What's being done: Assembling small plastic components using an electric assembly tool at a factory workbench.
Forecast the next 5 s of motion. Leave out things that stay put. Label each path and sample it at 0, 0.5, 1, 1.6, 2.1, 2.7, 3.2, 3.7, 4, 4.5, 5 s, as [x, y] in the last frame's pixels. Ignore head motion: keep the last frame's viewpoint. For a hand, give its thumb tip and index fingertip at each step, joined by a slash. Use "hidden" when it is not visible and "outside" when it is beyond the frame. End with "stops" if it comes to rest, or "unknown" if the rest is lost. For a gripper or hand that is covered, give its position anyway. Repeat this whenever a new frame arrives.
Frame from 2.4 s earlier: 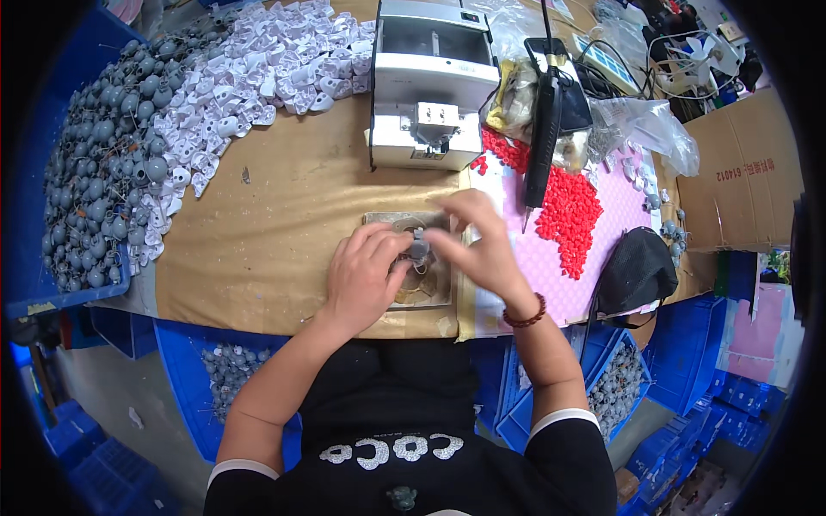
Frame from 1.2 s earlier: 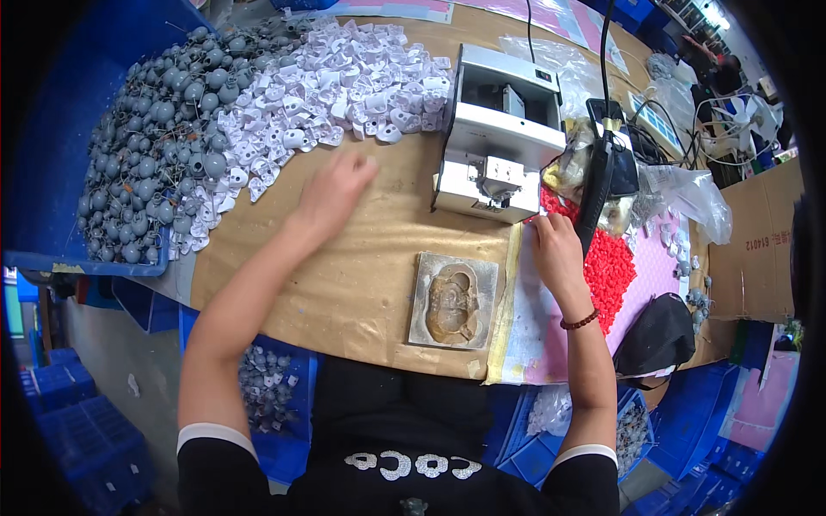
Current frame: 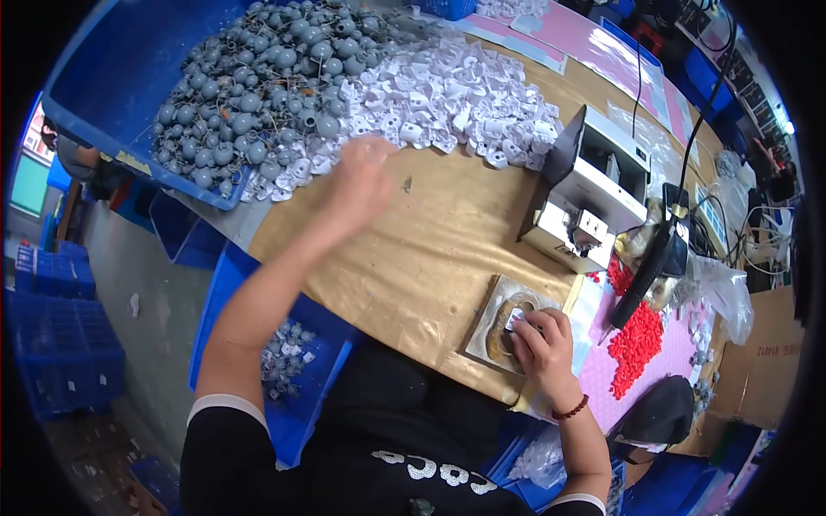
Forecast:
gray ball pair with cord: hidden [321, 53] [558, 170] [460, 331] [466, 358] [544, 334] [546, 323] [530, 320] [528, 313] stops
left hand: [391, 185]/[397, 158] [327, 72]/[311, 51] [511, 200]/[557, 128] [458, 347]/[460, 320] [462, 368]/[468, 353] [485, 347]/[510, 325] [486, 344]/[510, 325] [495, 341]/[505, 330] [493, 341]/[505, 329] [495, 334]/[508, 320] [505, 327]/[521, 305]
right hand: [518, 338]/[521, 326] [562, 327]/[569, 310] [585, 294]/[616, 260] [532, 340]/[532, 327] [523, 350]/[518, 323] [533, 349]/[534, 325] [533, 329]/[537, 314] [526, 332]/[526, 310] [522, 322]/[531, 313] [521, 318]/[539, 300] [554, 306]/[575, 277]

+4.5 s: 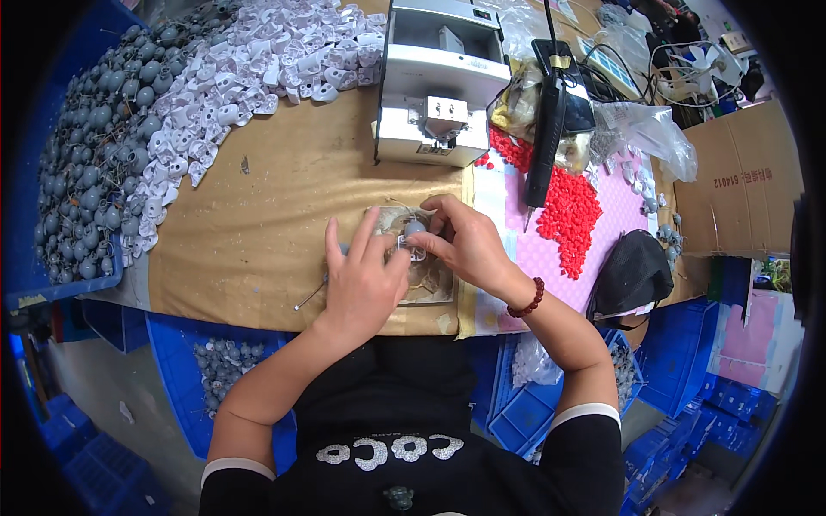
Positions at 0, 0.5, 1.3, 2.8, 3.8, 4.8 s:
black electric screwdriver: [546, 139] [546, 139] [635, 109] [538, 170] [571, 142] [557, 117]
gray ball pair with cord: [414, 232] [416, 235] [416, 235] [416, 235] [416, 235] [334, 325]
white plastic bracket: [412, 249] [412, 249] [412, 249] [412, 249] [412, 249] [338, 308]
left hand: [395, 272]/[400, 252] [402, 261]/[406, 230] [406, 259]/[407, 233] [405, 254]/[405, 236] [400, 266]/[391, 226] [313, 341]/[324, 333]
right hand: [413, 243]/[426, 215] [443, 215]/[454, 174] [556, 87]/[593, 77] [420, 229]/[458, 126] [473, 165]/[484, 137] [495, 172]/[495, 168]

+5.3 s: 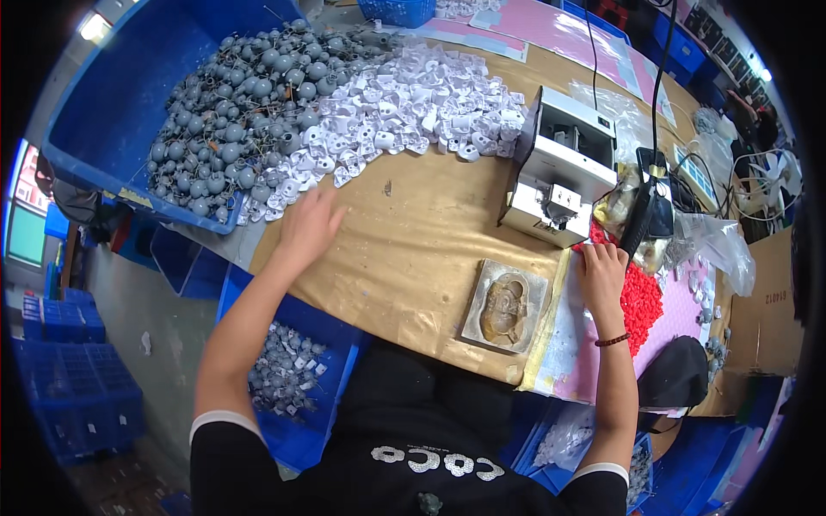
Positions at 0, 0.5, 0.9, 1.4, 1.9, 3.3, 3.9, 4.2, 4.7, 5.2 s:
gray ball pair with cord: hidden hidden hidden hidden [292, 84] [472, 336] [517, 308] [542, 292] [515, 294] [513, 290]
white plastic bracket: hidden [451, 255] [506, 296] stops
left hand: [339, 215]/[330, 204] [441, 263]/[444, 246] [501, 310]/[509, 282] [310, 141]/[317, 126] [306, 91]/[288, 82] [476, 351]/[486, 326] [477, 329]/[501, 302] [483, 326]/[502, 302] [479, 323]/[500, 304] [497, 308]/[507, 288]
right hand: [584, 259]/[586, 254] [583, 264]/[587, 255] [516, 310]/[522, 305] [514, 313]/[518, 297] [546, 293]/[546, 285] [512, 319]/[505, 303] [532, 328]/[524, 302] [540, 303]/[539, 284] [516, 309]/[516, 283] [517, 300]/[524, 266]

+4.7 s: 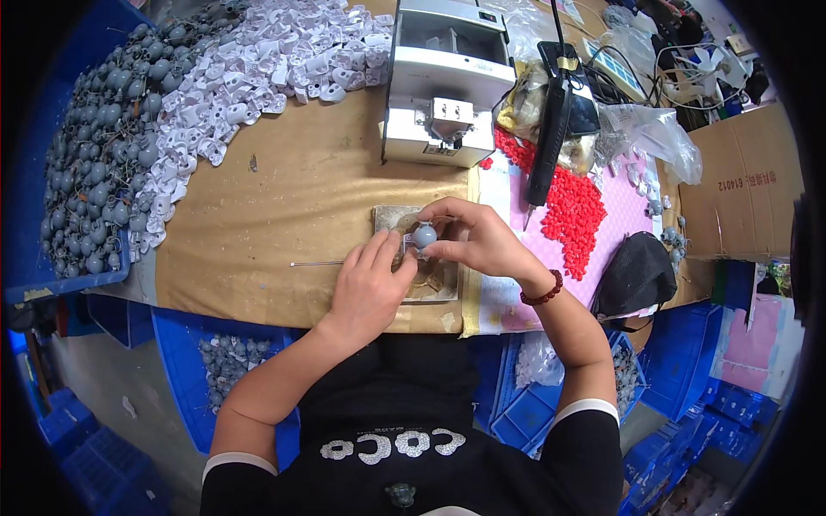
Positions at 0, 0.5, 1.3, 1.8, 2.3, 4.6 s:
black electric screwdriver: [550, 142] [550, 142] [623, 101] [487, 56] [510, 143] [555, 135]
left hand: [394, 280]/[410, 252] [408, 258]/[411, 233] [410, 258]/[412, 233] [414, 257]/[413, 233] [412, 253]/[413, 232] [416, 260]/[419, 237]
right hand: [429, 253]/[421, 223] [427, 243]/[425, 202] [563, 84]/[590, 71] [437, 66]/[464, 45] [422, 194]/[457, 125] [425, 189]/[424, 182]

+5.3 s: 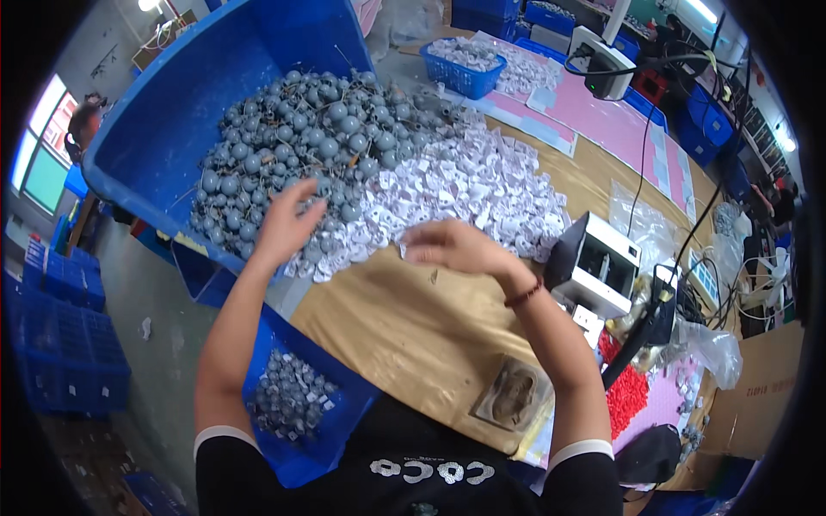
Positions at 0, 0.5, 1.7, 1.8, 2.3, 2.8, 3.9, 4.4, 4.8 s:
white plastic bracket: hidden hidden hidden [466, 276] [466, 276] [458, 335] stops
large bunch of gray corded balls: [342, 142] [350, 129] [433, 113] [458, 117] [484, 185] [474, 187] [466, 210] [460, 209] [462, 223]
left hand: [321, 212]/[313, 189] [339, 143]/[297, 133] [416, 52]/[431, 75] [449, 55]/[466, 82] [467, 142]/[454, 131] [463, 372]/[481, 348] [472, 213]/[474, 176] [452, 213]/[448, 180] [452, 343]/[456, 331]
right hand: [408, 259]/[405, 243] [372, 93]/[390, 95] [456, 54]/[434, 78] [491, 60]/[466, 82] [511, 150]/[521, 142] [515, 124]/[522, 136] [559, 203]/[566, 203] [528, 247]/[530, 243] [603, 319]/[592, 310]

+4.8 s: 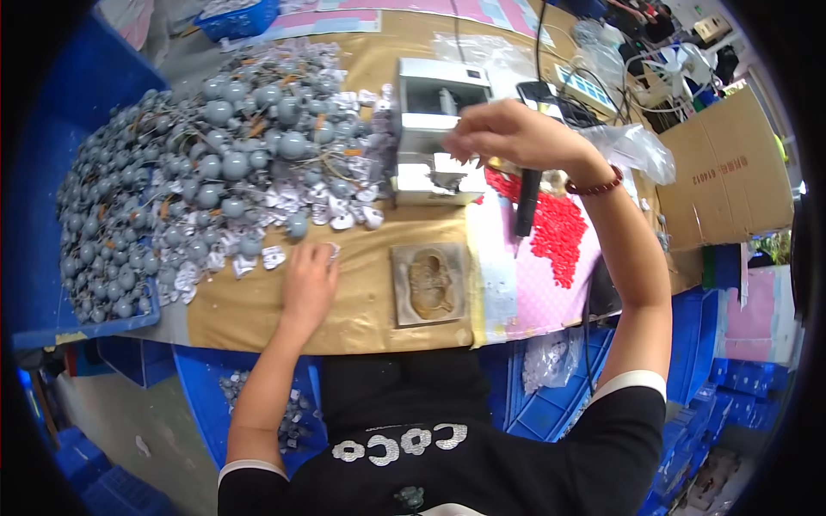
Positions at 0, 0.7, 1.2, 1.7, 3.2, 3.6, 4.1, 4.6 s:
white plastic bracket: [330, 252] [435, 285] [430, 279] stops
gray ball pair with cord: hidden hidden hidden [345, 209] [261, 248] [267, 248] [284, 242] [286, 250]
small tangle of gray corded balls: hidden hidden hidden hidden [330, 221] [313, 227] [357, 245] [359, 211]
left hand: [334, 266]/[330, 251] [425, 295]/[436, 282] [366, 219]/[370, 190] [332, 175]/[333, 159] [280, 233]/[278, 206] [284, 237]/[286, 211] [301, 232]/[303, 208] [303, 239]/[312, 215]
right hand: [465, 148]/[448, 147] [475, 206]/[480, 202] [470, 257]/[472, 250] [435, 292]/[433, 283] [337, 244]/[334, 215] [319, 230]/[324, 216] [337, 218]/[321, 224] [367, 184]/[350, 186]

